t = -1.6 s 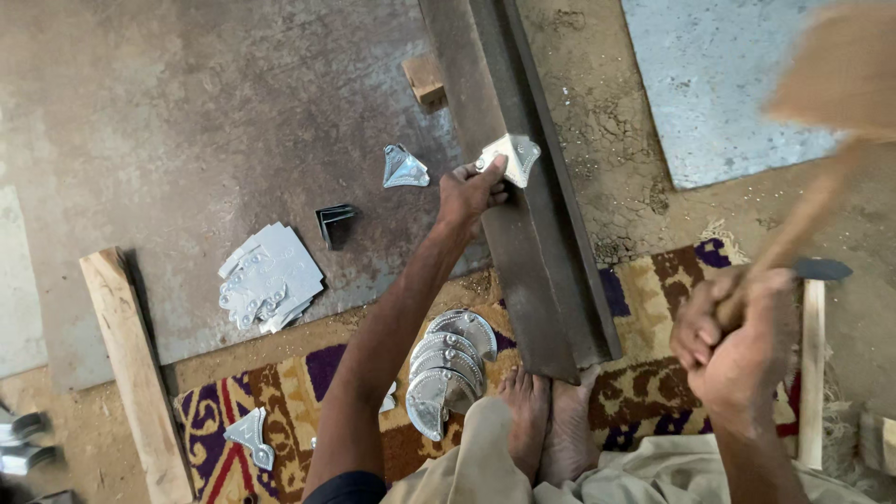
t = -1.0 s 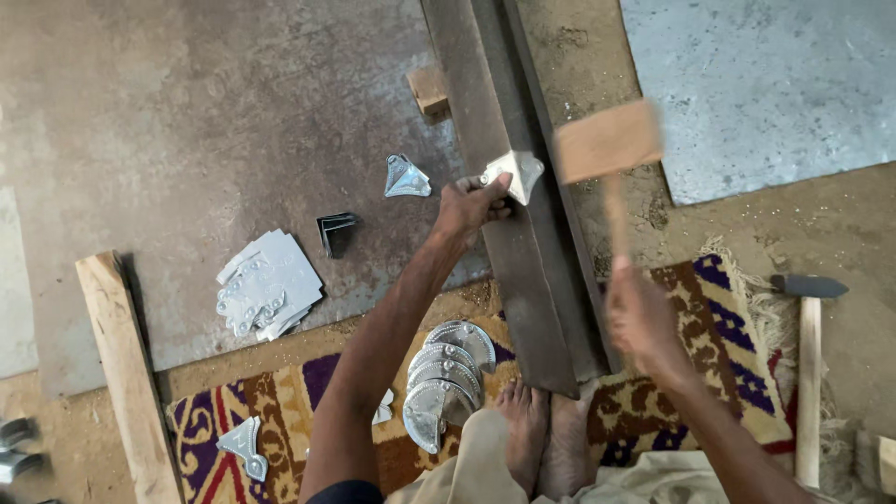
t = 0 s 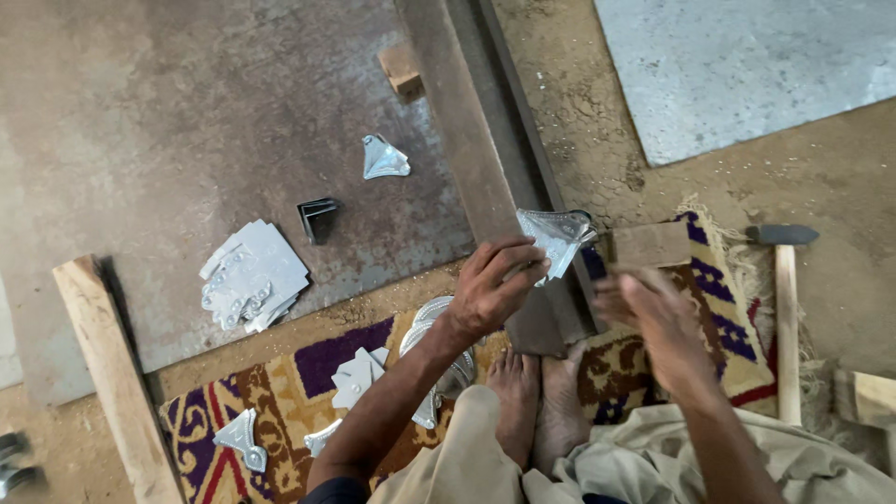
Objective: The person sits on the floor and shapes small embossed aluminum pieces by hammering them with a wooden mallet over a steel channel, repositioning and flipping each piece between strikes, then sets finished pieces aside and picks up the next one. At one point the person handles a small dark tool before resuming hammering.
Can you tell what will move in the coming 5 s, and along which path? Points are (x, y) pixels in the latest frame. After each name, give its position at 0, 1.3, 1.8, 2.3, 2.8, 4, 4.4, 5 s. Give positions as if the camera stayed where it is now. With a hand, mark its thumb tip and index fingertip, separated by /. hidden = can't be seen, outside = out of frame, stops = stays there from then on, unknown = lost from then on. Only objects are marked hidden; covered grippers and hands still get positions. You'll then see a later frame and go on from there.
wooden mallet: (652, 258) (652, 258) (652, 258) (652, 258) (652, 258) (657, 266) (601, 204) (705, 105)
bent embossed aluminum corner piece: (556, 238) (386, 158) (376, 174) stops
embossed triangular aluminum piece: hidden (322, 452) (322, 452) (322, 452) (322, 452) (463, 135) stops
flat embossed triangular aluminum piece: hidden hidden hidden (333, 453) (333, 453) (464, 137) stops
left hand: (530, 278)/(542, 264) (384, 165)/(361, 143) (345, 254)/(326, 237) (310, 449)/(291, 435) (335, 455)/(334, 432) (457, 139)/(459, 140) stops
right hand: (629, 289)/(616, 276) (482, 302)/(486, 292) (480, 294)/(487, 287) (472, 299)/(488, 295) (470, 301)/(485, 295) (654, 329)/(658, 354) (606, 285)/(603, 309) (681, 231)/(636, 256)

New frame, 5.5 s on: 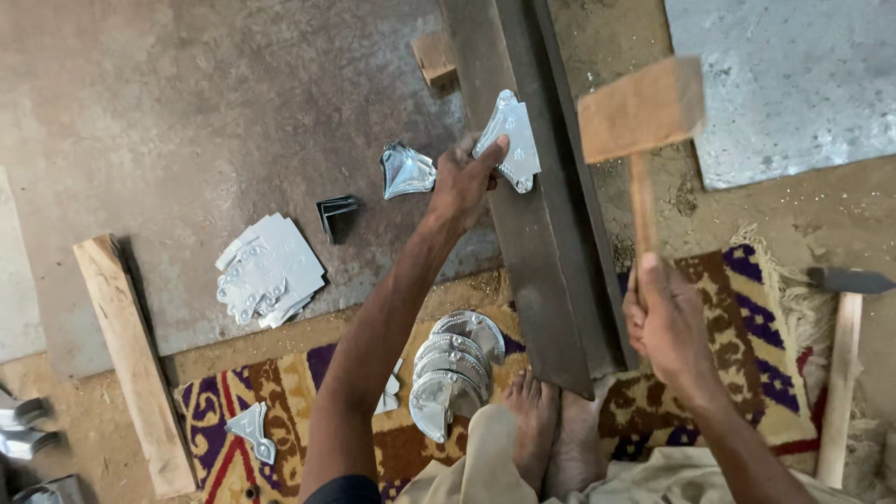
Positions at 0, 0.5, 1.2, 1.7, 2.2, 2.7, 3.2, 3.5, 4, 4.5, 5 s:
wooden mallet: (641, 143) (608, 102) (630, 165) (678, 121) (658, 112) (644, 177) (724, 108) (580, 105) (581, 170) (670, 106) (708, 311)
embossed triangular aluminum piece: (511, 140) (507, 140) (509, 145) (567, 249) (521, 187) (506, 147) (513, 147) (515, 147) (508, 143) (516, 156) (533, 213)
flat embossed triangular aluminum piece: (511, 140) (508, 140) (509, 146) (569, 250) (522, 188) (507, 148) (514, 148) (515, 147) (508, 144) (517, 157) (534, 216)
left hand: (503, 141)/(503, 139) (502, 148)/(501, 145) (506, 141)/(506, 145) (547, 256)/(563, 251) (509, 203)/(503, 194) (490, 148)/(498, 151) (500, 148)/(506, 150) (501, 146)/(507, 151) (499, 146)/(508, 149) (504, 155)/(507, 171) (518, 214)/(513, 200)
right hand: (651, 262)/(630, 295) (627, 215)/(612, 245) (633, 265)/(623, 294) (604, 251)/(622, 273) (622, 247)/(622, 267) (628, 295)/(630, 308) (709, 274)/(674, 298) (609, 237)/(606, 210) (614, 275)/(601, 293) (650, 248)/(637, 277) (696, 396)/(690, 430)

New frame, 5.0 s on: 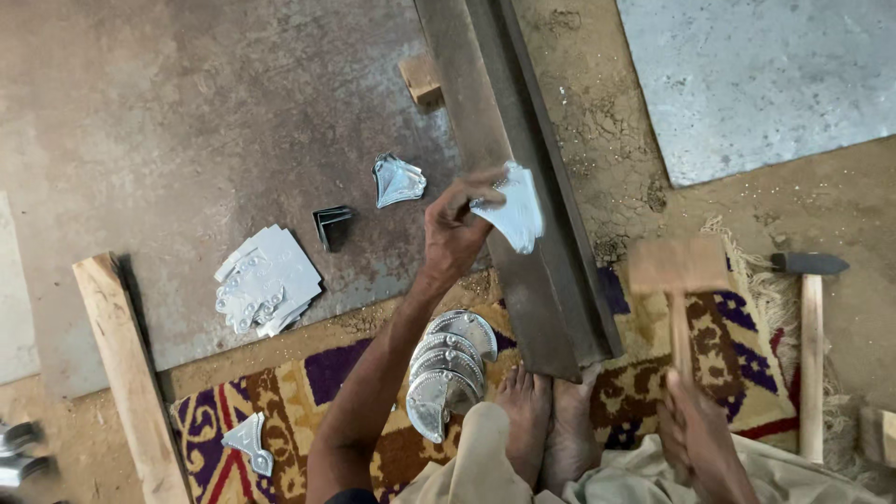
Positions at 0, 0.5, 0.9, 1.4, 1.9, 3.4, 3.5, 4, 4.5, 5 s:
wooden mallet: (678, 291) (681, 344) (658, 257) (573, 163) (602, 122) (659, 353) stops
embossed triangular aluminum piece: (514, 207) (522, 218) (496, 161) (496, 163) (502, 179) (505, 312) (506, 313) (520, 324) (519, 324) (537, 303)
flat embossed triangular aluminum piece: (514, 207) (522, 219) (496, 161) (496, 163) (502, 179) (499, 315) (499, 316) (499, 329) (492, 327) (438, 256)
left hand: (501, 209)/(495, 196) (516, 241)/(488, 197) (488, 163)/(483, 163) (489, 164)/(484, 165) (495, 182)/(490, 183) (516, 355)/(522, 283) (514, 354)/(521, 284) (511, 341)/(516, 283) (499, 334)/(508, 282) (412, 249)/(410, 244)
right hand: (675, 374)/(672, 408) (679, 408)/(672, 445) (652, 336)/(647, 366) (599, 265)/(590, 262) (614, 226)/(609, 259) (513, 362)/(517, 297) (515, 359)/(515, 300) (521, 352)/(516, 299) (524, 349)/(518, 299) (520, 337)/(541, 274)

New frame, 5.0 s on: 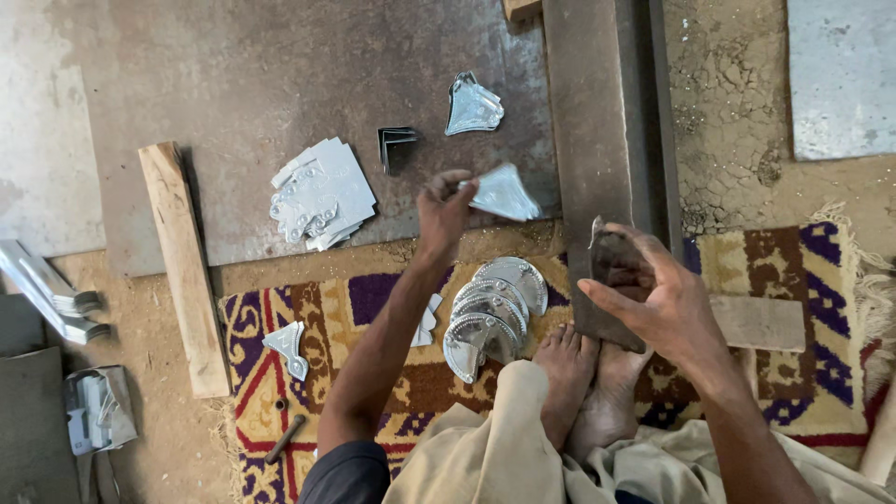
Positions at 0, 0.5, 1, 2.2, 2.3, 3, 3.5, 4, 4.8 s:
wooden mallet: (753, 333) (753, 333) (753, 333) (659, 52) (714, 22) (659, 110) (741, 28) outside (741, 336)
embossed triangular aluminum piece: (610, 259) (613, 253) (618, 96) (619, 95) (622, 91) (594, 106) (622, 91) stops
flat embossed triangular aluminum piece: (501, 195) (481, 170) stops
left hand: (474, 183)/(471, 178) (573, 246)/(568, 221) (579, 93)/(580, 96) (586, 87)/(585, 93) (586, 83)/(584, 89) (585, 88)/(585, 97) (585, 86)/(585, 92) (582, 91)/(581, 96) (605, 86)/(591, 103)
right hand: (585, 291)/(618, 228) (599, 288)/(658, 203) (760, 376)/(811, 378) (674, 173)/(664, 204) (709, 172)/(687, 200) (702, 219)/(688, 239) (735, 205)/(709, 230) (838, 182)/(777, 217) (731, 421)/(738, 436)

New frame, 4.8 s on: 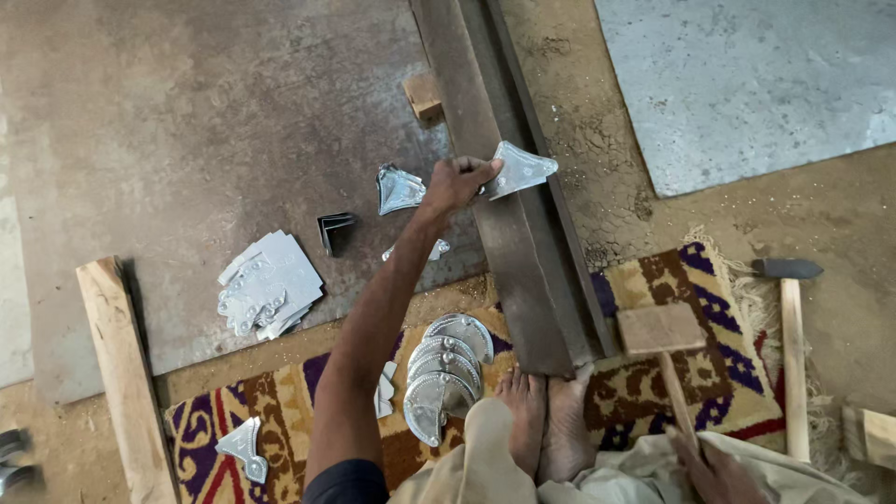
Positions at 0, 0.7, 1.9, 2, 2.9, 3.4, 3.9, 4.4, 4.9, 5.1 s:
wooden mallet: (666, 353) (660, 358) (660, 358) (660, 358) (650, 183) (720, 135) (689, 117) (603, 159) (653, 234) (657, 250)
embossed triangular aluminum piece: (518, 169) (522, 198) (523, 194) (524, 194) (519, 184) (524, 185) (523, 185) (521, 184) (548, 197) (504, 172)
left hand: (499, 165)/(493, 179) (507, 194)/(500, 204) (505, 188)/(504, 196) (503, 194)/(501, 202) (499, 184)/(497, 194) (504, 188)/(502, 196) (504, 187)/(499, 195) (502, 186)/(495, 191) (537, 199)/(562, 169) (511, 170)/(503, 157)
right hand: (678, 435)/(689, 448) (524, 181)/(530, 195) (577, 199)/(593, 192) (641, 264)/(660, 252) (671, 291)/(647, 317) (676, 268)/(644, 296) (634, 229)/(616, 227) (606, 247)/(607, 282) (646, 318)/(635, 329) (649, 330)/(639, 352)

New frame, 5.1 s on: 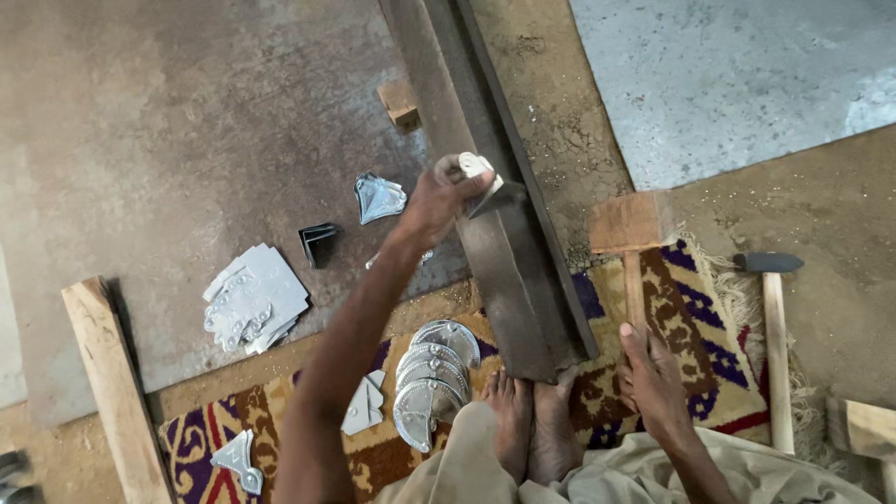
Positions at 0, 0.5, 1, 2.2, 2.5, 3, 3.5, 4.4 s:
wooden mallet: (631, 249) (597, 235) (546, 194) (605, 144) (583, 164) (607, 223) (660, 165) (532, 149)
embossed triangular aluminum piece: (479, 178) (488, 182) (484, 187) (483, 185) (482, 184) (477, 153) (485, 164) (483, 168)
left hand: (484, 176)/(478, 162) (474, 183)/(468, 196) (477, 186)/(469, 198) (469, 183)/(468, 192) (469, 182)/(469, 190) (458, 153)/(461, 159) (474, 168)/(469, 178) (476, 169)/(471, 177)
right hand: (627, 329)/(619, 350) (606, 319)/(596, 344) (589, 266)/(587, 300) (587, 268)/(590, 265) (596, 284)/(603, 260) (615, 318)/(606, 336) (661, 277)/(630, 302) (567, 240)/(561, 259)

